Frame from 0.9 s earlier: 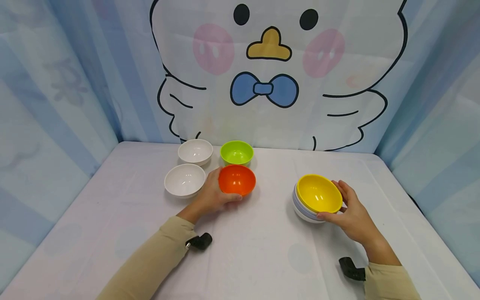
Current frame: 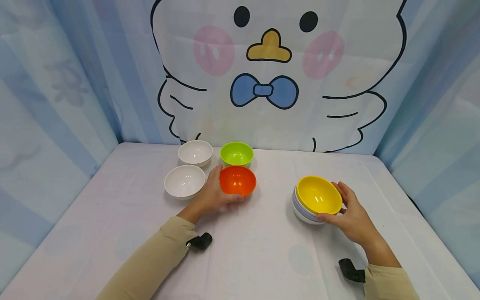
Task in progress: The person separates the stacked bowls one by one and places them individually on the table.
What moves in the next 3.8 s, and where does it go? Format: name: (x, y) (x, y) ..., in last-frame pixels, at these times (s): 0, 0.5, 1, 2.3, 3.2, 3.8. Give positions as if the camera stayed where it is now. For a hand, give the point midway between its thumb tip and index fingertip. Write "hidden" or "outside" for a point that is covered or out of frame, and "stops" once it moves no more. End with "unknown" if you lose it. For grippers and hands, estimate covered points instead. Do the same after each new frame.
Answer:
left hand: (234, 178) (236, 175) (247, 175) (315, 191) (316, 191) (314, 183)

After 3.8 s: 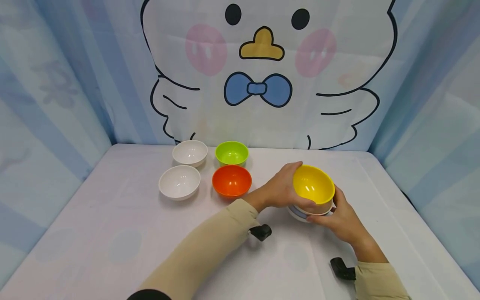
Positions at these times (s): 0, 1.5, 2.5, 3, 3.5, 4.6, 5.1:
yellow bowl: (313, 186) (239, 171) (167, 193) (163, 208) (170, 217) stops
white bowl: (315, 209) (310, 197) (309, 197) hidden hidden (309, 197) (309, 197)
left hand: (309, 181) (238, 169) (167, 191) (165, 205) (173, 213) stops

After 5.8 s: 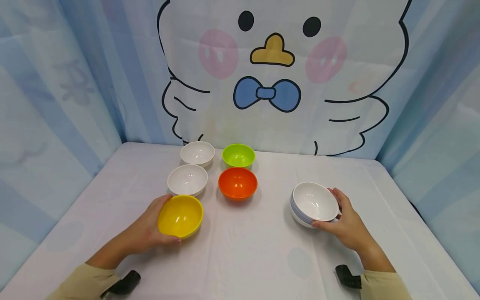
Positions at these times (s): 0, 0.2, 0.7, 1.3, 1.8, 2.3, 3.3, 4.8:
white bowl: (315, 203) (315, 203) (315, 202) (314, 203) (315, 203) (316, 203) (317, 199) (260, 187)
blue bowl: (305, 218) (305, 218) (305, 218) (304, 219) hidden hidden (325, 220) hidden
left hand: (182, 213) (182, 211) (225, 208) (289, 201) (309, 195) (312, 199) (313, 194) (258, 184)

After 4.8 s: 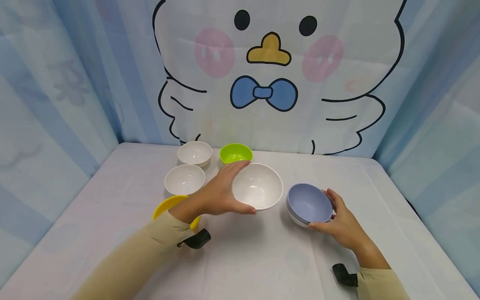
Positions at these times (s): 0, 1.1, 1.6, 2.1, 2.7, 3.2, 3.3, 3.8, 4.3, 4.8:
white bowl: (257, 187) (231, 214) (225, 214) (225, 216) (227, 223) (231, 226) (231, 225) (231, 220) stops
left hand: (256, 184) (233, 210) (229, 212) (229, 217) (233, 222) (234, 223) (234, 223) (233, 221) (232, 218) (235, 215)

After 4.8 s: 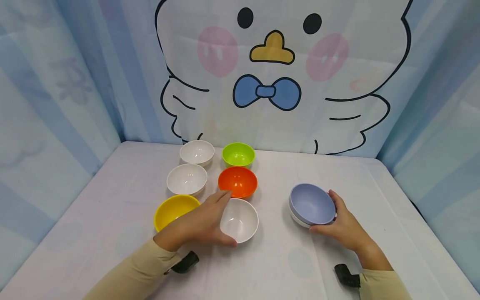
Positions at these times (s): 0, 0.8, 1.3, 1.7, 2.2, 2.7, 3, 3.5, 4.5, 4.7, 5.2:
blue bowl: (312, 204) (308, 204) (306, 206) (304, 207) (305, 208) (304, 206) (303, 201) (282, 184) (195, 167) (179, 169) (151, 179)
white bowl: (301, 223) (298, 223) (296, 224) (295, 225) (293, 227) (292, 227) (296, 224) (297, 211) (289, 204) (288, 204) (283, 202)
left hand: (238, 216) (278, 199) (300, 202) (301, 204) (302, 205) (301, 203) (300, 197) (279, 181) (196, 166) (180, 168) (153, 178)
right hand: (320, 208) (315, 208) (311, 208) (309, 208) (308, 210) (307, 210) (306, 210) (303, 205) (297, 203) unknown

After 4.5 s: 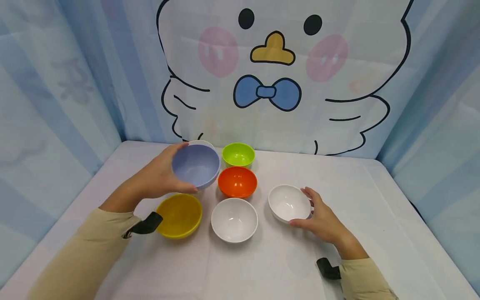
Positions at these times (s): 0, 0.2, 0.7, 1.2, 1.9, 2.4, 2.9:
blue bowl: (196, 167) (180, 168) (152, 178) (140, 187) (140, 194) stops
white bowl: (289, 204) (288, 204) (283, 202) (278, 201) stops
left hand: (196, 165) (181, 167) (154, 177) (142, 186) (141, 194) stops

